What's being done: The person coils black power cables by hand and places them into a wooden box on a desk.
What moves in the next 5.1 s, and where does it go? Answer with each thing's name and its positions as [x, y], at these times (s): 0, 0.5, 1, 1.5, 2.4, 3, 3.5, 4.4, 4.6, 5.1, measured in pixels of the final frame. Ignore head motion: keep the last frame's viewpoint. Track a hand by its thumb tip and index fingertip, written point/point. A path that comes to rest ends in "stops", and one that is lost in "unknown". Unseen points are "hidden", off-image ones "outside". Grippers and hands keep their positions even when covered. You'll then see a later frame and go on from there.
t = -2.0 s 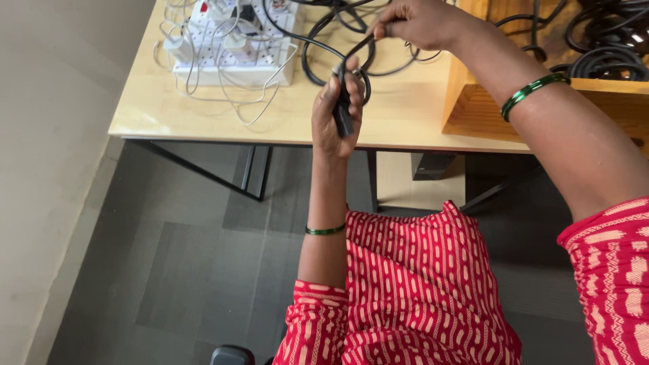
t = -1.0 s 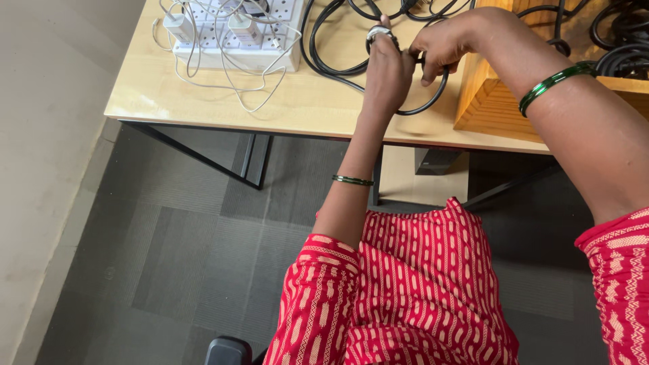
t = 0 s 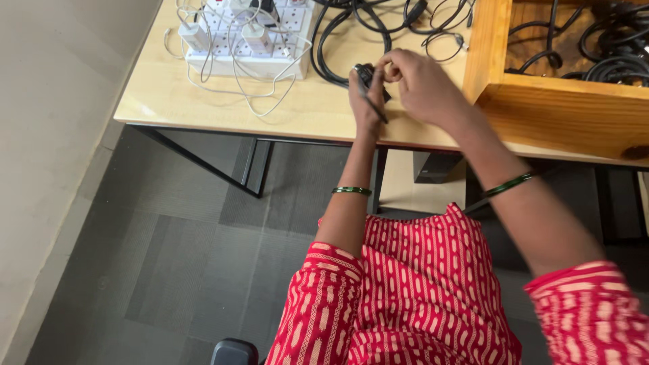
black power cable: [373, 79] [350, 92] [359, 86] [373, 124] [335, 89] [327, 99] [340, 120] [357, 138] [355, 150] [372, 151]
left hand: [380, 68]/[376, 74] [325, 84]/[354, 65] [354, 77]/[361, 72] [357, 144]/[381, 133] [311, 88]/[301, 83] [335, 112]/[322, 99] [319, 138]/[341, 127] [335, 147]/[339, 131] [343, 130]/[339, 115] [363, 134]/[350, 144]
right hand: [403, 78]/[384, 63] [371, 112]/[363, 74] [386, 82]/[383, 81] [411, 68]/[400, 63] [369, 89]/[382, 92] [390, 73]/[392, 79] [383, 91]/[382, 87] [370, 151]/[377, 155] [363, 168]/[369, 164] [382, 151]/[384, 146]

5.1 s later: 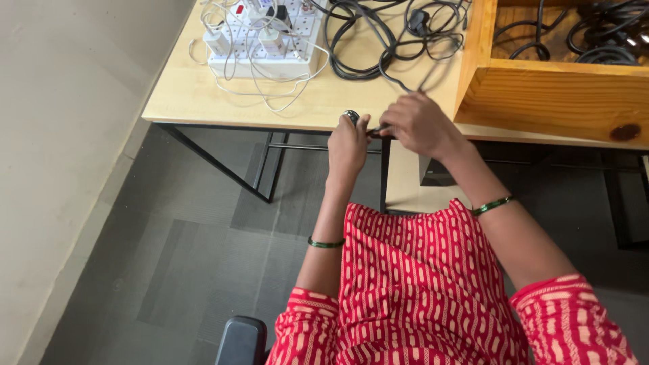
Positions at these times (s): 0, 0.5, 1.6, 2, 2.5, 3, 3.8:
black power cable: [375, 130] [385, 125] [378, 130] [359, 105] [366, 99] [371, 92] [376, 95]
left hand: [366, 114]/[355, 125] [386, 140]/[399, 136] [338, 126]/[384, 134] [332, 94]/[342, 88] [376, 89]/[371, 82] [384, 93]/[384, 82] [382, 118]/[382, 106]
right hand: [384, 128]/[386, 123] [375, 101]/[365, 91] [367, 121]/[385, 78] [399, 118]/[380, 108] [403, 133]/[400, 118] [419, 101]/[413, 81] [422, 86]/[413, 79]

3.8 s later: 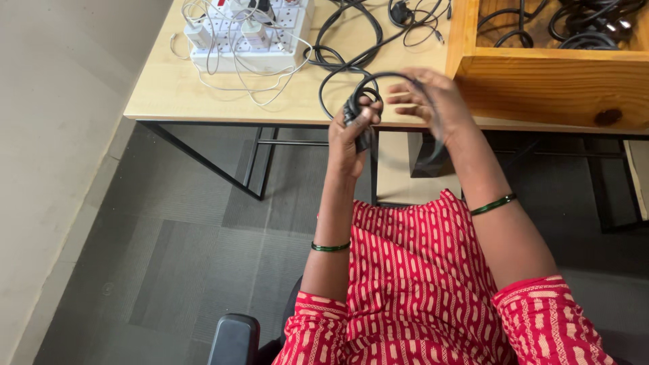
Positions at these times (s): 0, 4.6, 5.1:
black power cable: [362, 91] [357, 68] [366, 65]
left hand: [369, 113]/[368, 102] [300, 82]/[340, 63] [336, 57]/[357, 63]

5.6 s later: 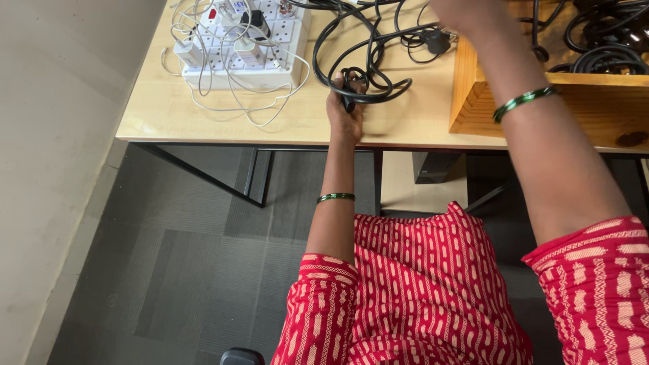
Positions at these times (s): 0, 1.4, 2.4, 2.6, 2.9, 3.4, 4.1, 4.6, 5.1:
black power cable: [365, 81] [368, 75] [360, 80] [358, 82] [351, 86] [368, 88] [367, 77] [373, 85] [374, 82]
left hand: [336, 75]/[349, 76] [361, 92]/[363, 84] [337, 85]/[348, 72] [324, 87]/[336, 73] [321, 79]/[316, 64] [359, 76]/[355, 82] [341, 82]/[353, 92] [364, 86]/[366, 91] [373, 88]/[371, 94]
right hand: [395, 8]/[389, 5] [393, 51]/[411, 37] [383, 87]/[380, 78] [372, 105]/[375, 98] [372, 105]/[376, 98] [376, 95]/[383, 90] [401, 72]/[406, 70] [410, 51]/[409, 84] [392, 69]/[386, 82]

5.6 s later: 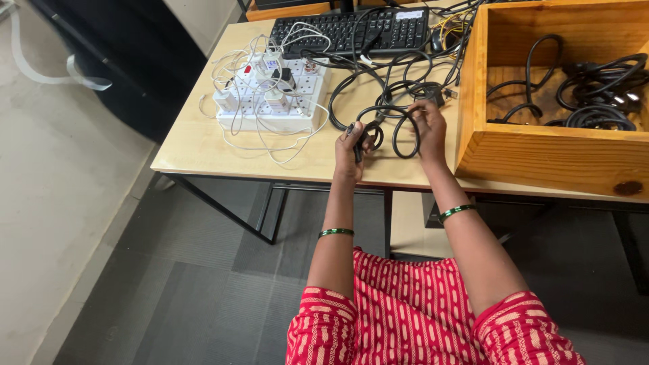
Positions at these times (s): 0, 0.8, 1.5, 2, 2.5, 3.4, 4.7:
black power cable: [381, 120] [336, 124] [402, 124] [398, 124] [391, 121] [388, 97] [386, 105]
left hand: [360, 122]/[366, 129] [301, 145]/[308, 140] [384, 114]/[383, 116] [389, 113]/[382, 115] [373, 116]/[381, 117] [369, 98]/[372, 83] [371, 108]/[363, 94]
right hand: [414, 111]/[409, 112] [412, 118]/[413, 110] [426, 127]/[428, 103] [410, 174]/[416, 177] [416, 101]/[418, 97] [403, 110]/[396, 82] [418, 115]/[420, 86]

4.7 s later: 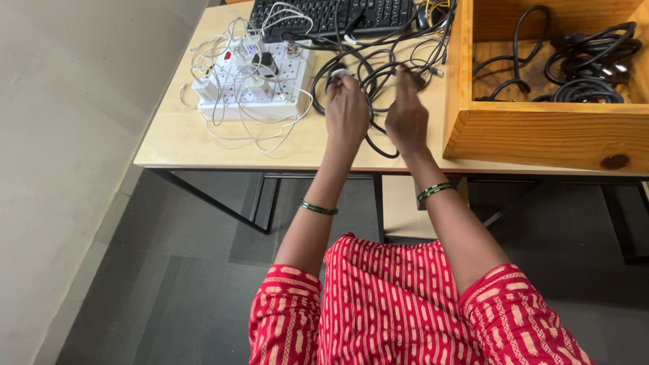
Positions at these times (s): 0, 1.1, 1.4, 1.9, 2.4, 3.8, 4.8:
black power cable: [369, 91] [362, 121] [362, 126] [354, 127] [372, 130] [361, 109] [388, 112]
left hand: [354, 95]/[345, 81] [348, 130]/[337, 126] [350, 132]/[332, 122] [361, 143]/[339, 129] [366, 144]/[354, 144] [361, 121]/[361, 116] [395, 130]/[382, 114]

